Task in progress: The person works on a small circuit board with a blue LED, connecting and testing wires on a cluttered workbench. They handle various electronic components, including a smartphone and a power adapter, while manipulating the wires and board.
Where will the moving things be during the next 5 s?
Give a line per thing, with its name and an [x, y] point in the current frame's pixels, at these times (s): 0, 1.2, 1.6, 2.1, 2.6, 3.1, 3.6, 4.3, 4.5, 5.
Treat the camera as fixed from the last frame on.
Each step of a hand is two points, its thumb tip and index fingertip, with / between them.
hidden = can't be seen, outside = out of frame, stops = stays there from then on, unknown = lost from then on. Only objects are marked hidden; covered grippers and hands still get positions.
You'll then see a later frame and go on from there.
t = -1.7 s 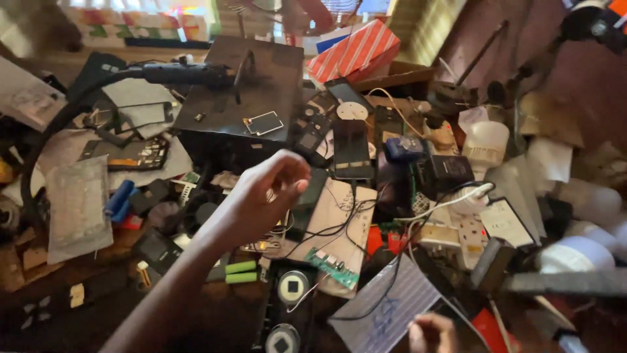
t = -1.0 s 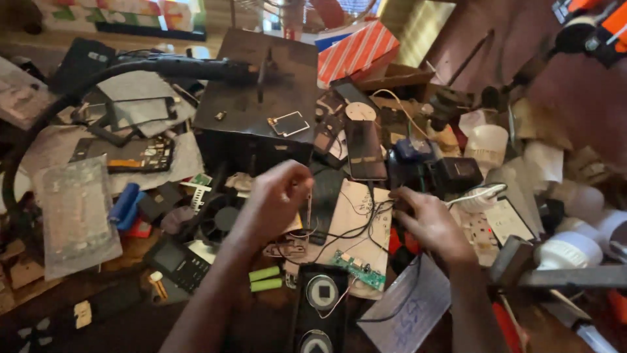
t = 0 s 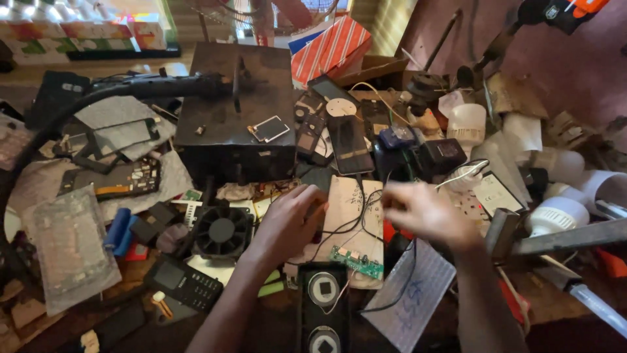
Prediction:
black power cable: [409, 250] [409, 291] [375, 292] stops
thin red-tipped wire leads: hidden [297, 230] [297, 230] [297, 224] [284, 215] [301, 218] [299, 205] [296, 219] [295, 219] [291, 225]
left hand: [329, 209]/[323, 205] [385, 279]/[395, 244] [271, 221]/[244, 238] [254, 210]/[258, 209] [262, 208]/[266, 205] [277, 195]/[267, 196] [295, 199]/[284, 195] [288, 213]/[284, 205] [289, 213]/[285, 206] [274, 180]/[268, 165]
right hand: [390, 218]/[379, 202] [383, 165]/[376, 151] [449, 223]/[445, 207] [298, 295]/[294, 275] [287, 208]/[268, 187] [320, 193]/[313, 186] [344, 191]/[346, 176] [323, 178]/[348, 163] [324, 157]/[340, 151] [335, 162]/[338, 162]

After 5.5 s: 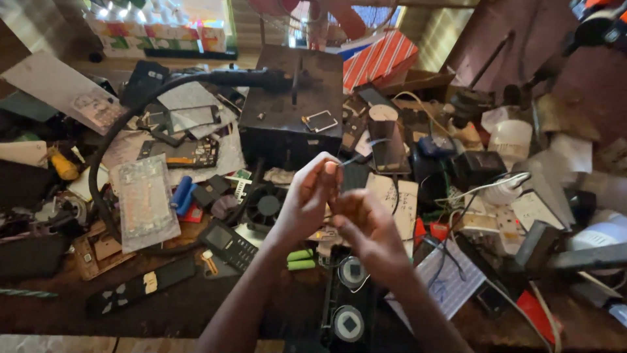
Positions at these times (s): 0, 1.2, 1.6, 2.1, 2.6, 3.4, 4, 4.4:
black power cable: [446, 251] [453, 262] [434, 275] [435, 268] [441, 264] [423, 267] [418, 264] [415, 264]
thin red-tipped wire leads: [333, 186] [392, 229] [383, 218] [390, 221] [390, 226] [384, 224] [390, 233] [389, 232]
left hand: [332, 164]/[337, 186] [400, 218]/[395, 225] [383, 204]/[384, 213] [378, 216]/[390, 210] [386, 209]/[389, 215] [388, 202]/[404, 193] [408, 218]/[412, 214] [404, 215]/[412, 205]
right hand: [332, 221]/[333, 204] [459, 281]/[442, 280] [435, 236]/[424, 244] [457, 251]/[437, 248] [458, 242]/[440, 247] [408, 229]/[408, 225] [400, 228]/[407, 230] [401, 231]/[413, 222]

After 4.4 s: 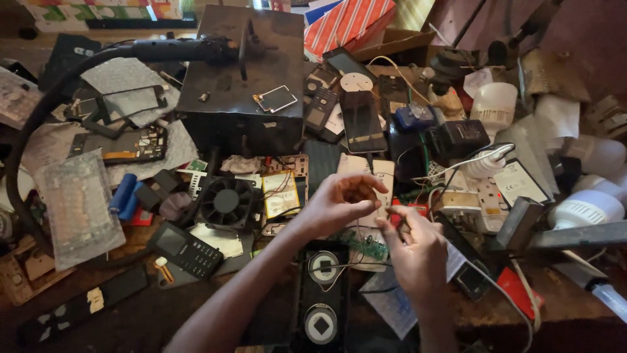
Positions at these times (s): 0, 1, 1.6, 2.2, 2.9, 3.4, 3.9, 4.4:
black power cable: [390, 263] [428, 244] [427, 242] stops
thin red-tipped wire leads: [362, 226] [363, 242] [360, 235] [358, 237] [360, 240] [359, 238] [361, 234] [356, 234]
left hand: [378, 206]/[387, 194] [373, 205]/[380, 204] stops
right hand: [376, 224]/[390, 211] [372, 244]/[376, 232] [356, 253]/[368, 229] [352, 244]/[366, 227] [358, 233]/[365, 232] [368, 232]/[373, 222] [360, 253]/[384, 233] [356, 243]/[372, 230]

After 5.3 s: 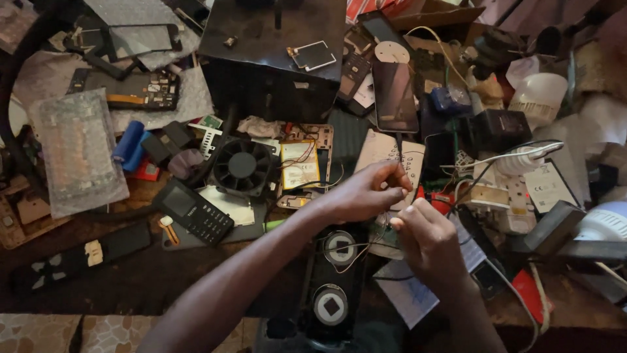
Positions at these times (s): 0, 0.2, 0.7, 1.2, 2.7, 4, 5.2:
black power cable: [464, 235] [463, 233] [410, 253] [409, 250] [459, 230] [471, 238] [418, 255]
thin red-tipped wire leads: [380, 226] [382, 224] [381, 223] [382, 220] [384, 217] [391, 210] [387, 223]
left hand: [404, 192]/[408, 189] [404, 192]/[408, 190] [405, 192]/[409, 185] [403, 190]/[407, 187] [402, 190]/[407, 187] [414, 191]/[418, 171] [416, 201]/[424, 186]
right hand: [397, 221]/[403, 231] [402, 217]/[403, 229] [405, 205]/[403, 202] [425, 209]/[425, 202] [407, 218]/[412, 215] [408, 202]/[415, 208] [423, 194]/[428, 201]

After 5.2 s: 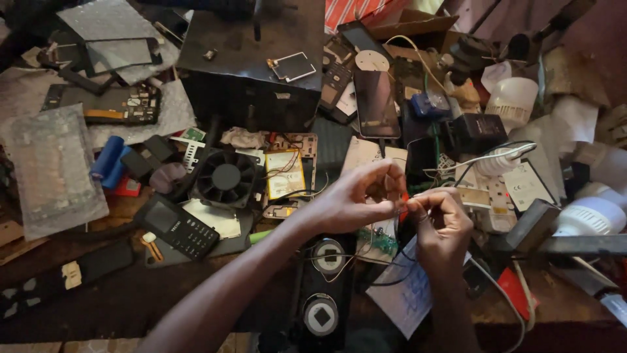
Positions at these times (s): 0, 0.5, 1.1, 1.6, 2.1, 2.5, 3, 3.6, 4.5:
black power cable: [406, 261] [436, 248] [428, 252] [433, 253] [436, 254] [437, 254] [436, 255] [421, 265] [415, 265]
left hand: [400, 208]/[407, 192] [395, 212]/[397, 204] [391, 205]/[390, 197] [397, 208]/[400, 196] [400, 211]/[403, 199] [398, 211]/[401, 198] [397, 208]/[395, 199] [398, 211]/[398, 197] [393, 200]/[393, 185]
right hand: [408, 200]/[413, 207] [446, 202]/[449, 180] [468, 152]/[468, 134] [467, 155]/[455, 128] [462, 151]/[456, 127] [464, 149]/[457, 125] [479, 127]/[479, 98] [405, 210]/[403, 201] [413, 203]/[406, 210]

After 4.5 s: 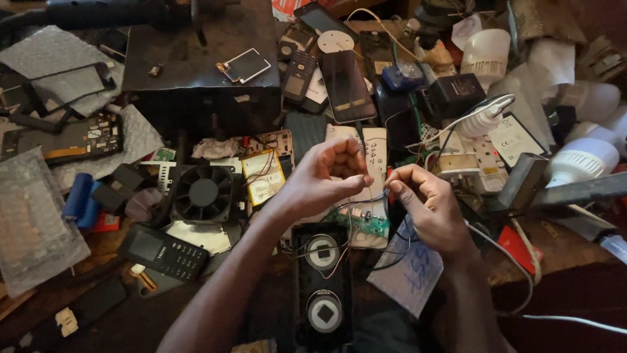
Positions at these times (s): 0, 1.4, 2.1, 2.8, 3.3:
black power cable: [406, 243] [401, 242] [404, 242] [423, 238] [418, 244]
thin red-tipped wire leads: [350, 211] [347, 209] [343, 203] [298, 175] [293, 181]
left hand: [370, 183]/[367, 168] [363, 184]/[365, 165] [360, 175]/[360, 160] [281, 107]/[285, 100] [286, 114]/[277, 118]
right hand: [392, 181]/[387, 189] [387, 184]/[381, 189] [390, 188]/[380, 179] [401, 105]/[394, 97] [429, 160]/[426, 150]

